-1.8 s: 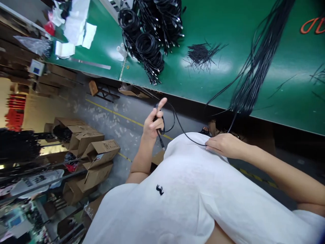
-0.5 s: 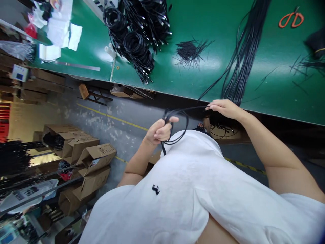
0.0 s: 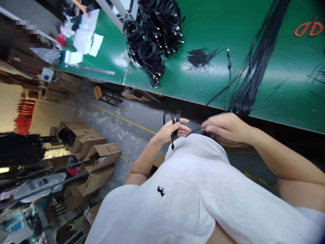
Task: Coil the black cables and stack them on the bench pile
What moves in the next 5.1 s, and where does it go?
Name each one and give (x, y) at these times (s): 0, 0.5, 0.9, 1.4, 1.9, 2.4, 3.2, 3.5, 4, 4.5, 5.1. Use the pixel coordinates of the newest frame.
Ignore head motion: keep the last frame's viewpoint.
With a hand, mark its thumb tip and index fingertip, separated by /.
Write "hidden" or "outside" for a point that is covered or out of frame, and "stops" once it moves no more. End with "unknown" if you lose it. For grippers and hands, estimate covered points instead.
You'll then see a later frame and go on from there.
black cable: (173, 124) (178, 124) (162, 120) (164, 123) (171, 121) (180, 129) (176, 135) (175, 122) (169, 98) (177, 88) (181, 95)
black twist tie: hidden hidden hidden hidden hidden hidden hidden hidden hidden (224, 66) (179, 93)
left hand: (181, 122)/(187, 121) (165, 113)/(174, 109) (171, 114)/(176, 114) (145, 114)/(155, 110) (184, 123)/(187, 124) (183, 136)/(182, 143) (172, 130)/(175, 134) (171, 117)/(172, 124) (164, 94)/(165, 104) (175, 83)/(175, 93) (178, 91)/(179, 92)
right hand: (205, 129)/(199, 131) (219, 109)/(215, 114) (202, 141)/(199, 142) (231, 108)/(232, 112) (197, 132)/(202, 134) (184, 133)/(181, 121) (173, 120)/(178, 125) (175, 117)/(178, 118) (204, 81)/(205, 85) (221, 75)/(221, 74) (179, 92)/(181, 96)

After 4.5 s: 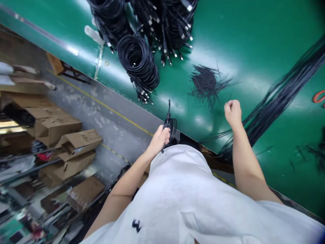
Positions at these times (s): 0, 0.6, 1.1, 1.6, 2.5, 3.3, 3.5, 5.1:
black cable: (171, 129) (174, 134) (165, 146) (168, 148) (183, 114) (175, 98) (180, 89) hidden
black twist tie: (230, 100) (172, 130) hidden hidden hidden (185, 108) (186, 104) hidden
left hand: (170, 126)/(168, 131) (172, 133)/(172, 127) (166, 140)/(171, 132) (169, 141)/(171, 128) (177, 129)/(178, 121) (186, 107)/(187, 107) (186, 106)/(188, 104) (195, 141)/(196, 140)
right hand: (223, 108)/(224, 108) (173, 131)/(174, 133) (166, 145)/(166, 142) (167, 145)/(172, 144) (183, 123)/(184, 122) (184, 106)/(187, 111) (182, 104)/(189, 109) (238, 170)/(231, 169)

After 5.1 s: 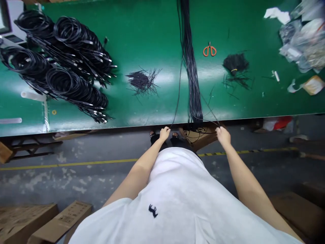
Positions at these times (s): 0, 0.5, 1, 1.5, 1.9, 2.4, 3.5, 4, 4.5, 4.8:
black cable: (177, 108) (168, 127) (115, 164) (141, 170) (168, 162) (158, 167) (149, 150) (138, 166) (141, 161) (138, 164)
left hand: (171, 130)/(172, 129) (174, 164)/(177, 150) (111, 223)/(119, 215) (137, 182)/(137, 179) (168, 178)/(169, 176) (147, 177)/(154, 177) (130, 154)/(139, 148) (137, 158)/(145, 154) (112, 172)/(120, 159) (125, 163)/(133, 161)
right hand: (215, 128)/(212, 131) (169, 127)/(163, 122) unknown

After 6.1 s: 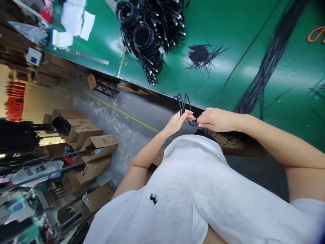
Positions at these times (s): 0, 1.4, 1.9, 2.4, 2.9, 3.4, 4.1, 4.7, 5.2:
black cable: (184, 108) (173, 113) (150, 121) (172, 129) (150, 124) (183, 131) (155, 124) (179, 144) (169, 141)
left hand: (191, 113)/(193, 116) (157, 102)/(167, 94) (133, 110)/(138, 101) (156, 126)/(168, 128) (132, 119)/(132, 110) (176, 131)/(185, 134) (155, 115)/(160, 113) (184, 145)/(185, 150) (159, 135)/(163, 142)
right hand: (197, 125)/(202, 128) (262, 62)/(269, 71) (226, 104)/(228, 108) (202, 105)/(206, 111) (246, 97)/(246, 101) (193, 108)/(196, 112) (211, 127)/(213, 126) (183, 135)/(177, 135) (172, 135)/(174, 134)

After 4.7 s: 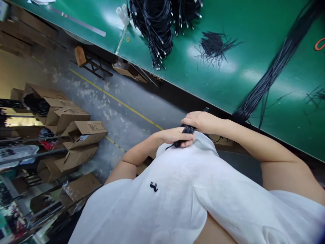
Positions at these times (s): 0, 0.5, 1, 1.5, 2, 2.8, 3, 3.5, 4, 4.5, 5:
black cable: (185, 134) (174, 130) (169, 118) (174, 105) (182, 95) (173, 88) (173, 84) (176, 71) (181, 83) (168, 94) (170, 108)
black twist tie: hidden hidden hidden hidden hidden (224, 44) (222, 46) (213, 73) (182, 85) hidden hidden
left hand: (194, 134)/(191, 140) (167, 122)/(168, 130) (159, 108)/(162, 116) (162, 97)/(167, 105) (175, 83)/(177, 94) (168, 78)/(173, 89) (171, 78)/(172, 89) (180, 67)/(183, 79) (181, 82)/(182, 86) (175, 95)/(178, 93) (178, 98)/(173, 100)
right hand: (189, 125)/(182, 125) (178, 124)/(179, 124) (178, 108)/(180, 117) (179, 98)/(178, 95) (179, 87)/(178, 88) (226, 50)/(224, 52) (226, 47)/(225, 48) (213, 73)/(212, 74) (181, 85)/(183, 90) (175, 96)/(175, 97) (175, 100)/(178, 103)

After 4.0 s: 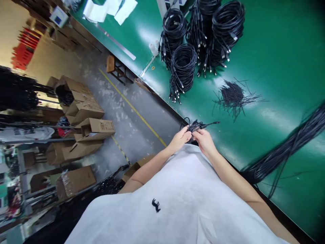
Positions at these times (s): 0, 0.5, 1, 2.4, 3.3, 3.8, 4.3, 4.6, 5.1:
black cable: (193, 129) (177, 134) (176, 148) (190, 131) (216, 127) (200, 99) (195, 57) (185, 65) (186, 71)
black twist tie: (193, 131) hidden hidden hidden hidden (213, 108) hidden hidden hidden
left hand: (193, 131)/(193, 130) (184, 137)/(187, 135) (186, 144)/(181, 141) (188, 133)/(191, 129) (209, 128)/(211, 124) (213, 107)/(214, 107) (192, 41)/(195, 47) (178, 64)/(175, 53) (189, 76)/(189, 80)
right hand: (192, 131)/(194, 135) (184, 139)/(183, 138) (183, 143)/(185, 144) (191, 134)/(192, 135) (207, 122)/(205, 124) (209, 108)/(211, 115) (218, 100)/(219, 108) (203, 95)/(200, 99) (190, 91)/(193, 95)

